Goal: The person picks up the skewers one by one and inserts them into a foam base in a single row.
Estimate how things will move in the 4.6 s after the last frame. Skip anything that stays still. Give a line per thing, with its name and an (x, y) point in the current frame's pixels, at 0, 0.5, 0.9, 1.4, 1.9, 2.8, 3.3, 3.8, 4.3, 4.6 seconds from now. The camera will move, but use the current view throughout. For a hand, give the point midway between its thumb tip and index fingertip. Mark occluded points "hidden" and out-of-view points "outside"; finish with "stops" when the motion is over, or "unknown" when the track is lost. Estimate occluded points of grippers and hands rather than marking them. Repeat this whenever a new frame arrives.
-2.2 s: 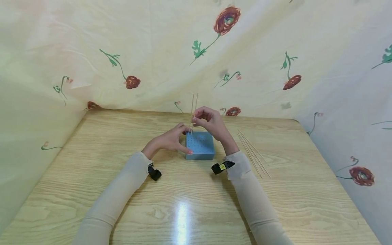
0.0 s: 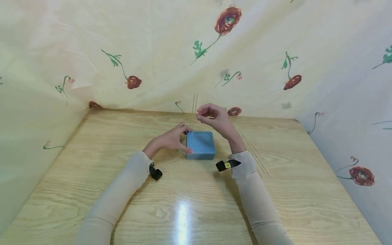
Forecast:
thin bamboo skewer: hidden hidden hidden hidden hidden (257, 152) (257, 152) (257, 152) (256, 145) (258, 144)
right hand: (204, 115) (212, 111) (224, 112) (243, 122) (256, 135) (255, 140) (255, 139) (256, 139) (257, 139) (259, 139)

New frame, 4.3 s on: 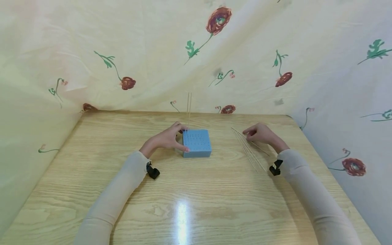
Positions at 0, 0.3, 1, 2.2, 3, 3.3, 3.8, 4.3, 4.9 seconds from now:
thin bamboo skewer: (251, 142) (252, 141) (247, 130) (225, 104) (207, 102) (203, 103) (197, 107) (195, 108) (194, 110)
right hand: (252, 136) (253, 136) (253, 128) (230, 106) (213, 103) (208, 105) (202, 108) stops

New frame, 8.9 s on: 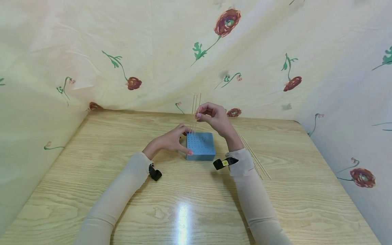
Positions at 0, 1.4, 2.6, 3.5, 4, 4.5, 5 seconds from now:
right hand: (203, 115) (203, 115) (203, 117) (213, 115) (231, 121) (253, 136) (257, 145)

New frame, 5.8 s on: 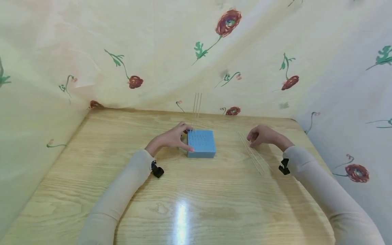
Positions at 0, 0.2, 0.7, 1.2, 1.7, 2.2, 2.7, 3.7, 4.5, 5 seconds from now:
thin bamboo skewer: (259, 154) (262, 154) (266, 154) (266, 154) (266, 153) (265, 153) (265, 152) (265, 144) (252, 130) (239, 120)
right hand: (256, 143) (257, 144) (261, 145) (262, 146) (262, 147) (262, 148) (263, 148) (264, 141) (253, 122) (245, 113)

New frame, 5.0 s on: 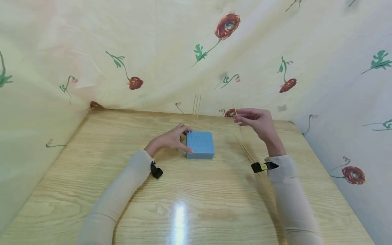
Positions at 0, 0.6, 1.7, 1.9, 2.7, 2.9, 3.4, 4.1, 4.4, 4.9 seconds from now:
thin bamboo skewer: (238, 121) (228, 111) (208, 110) (205, 112) (202, 115) stops
right hand: (243, 115) (234, 104) (214, 107) (212, 108) (209, 110) stops

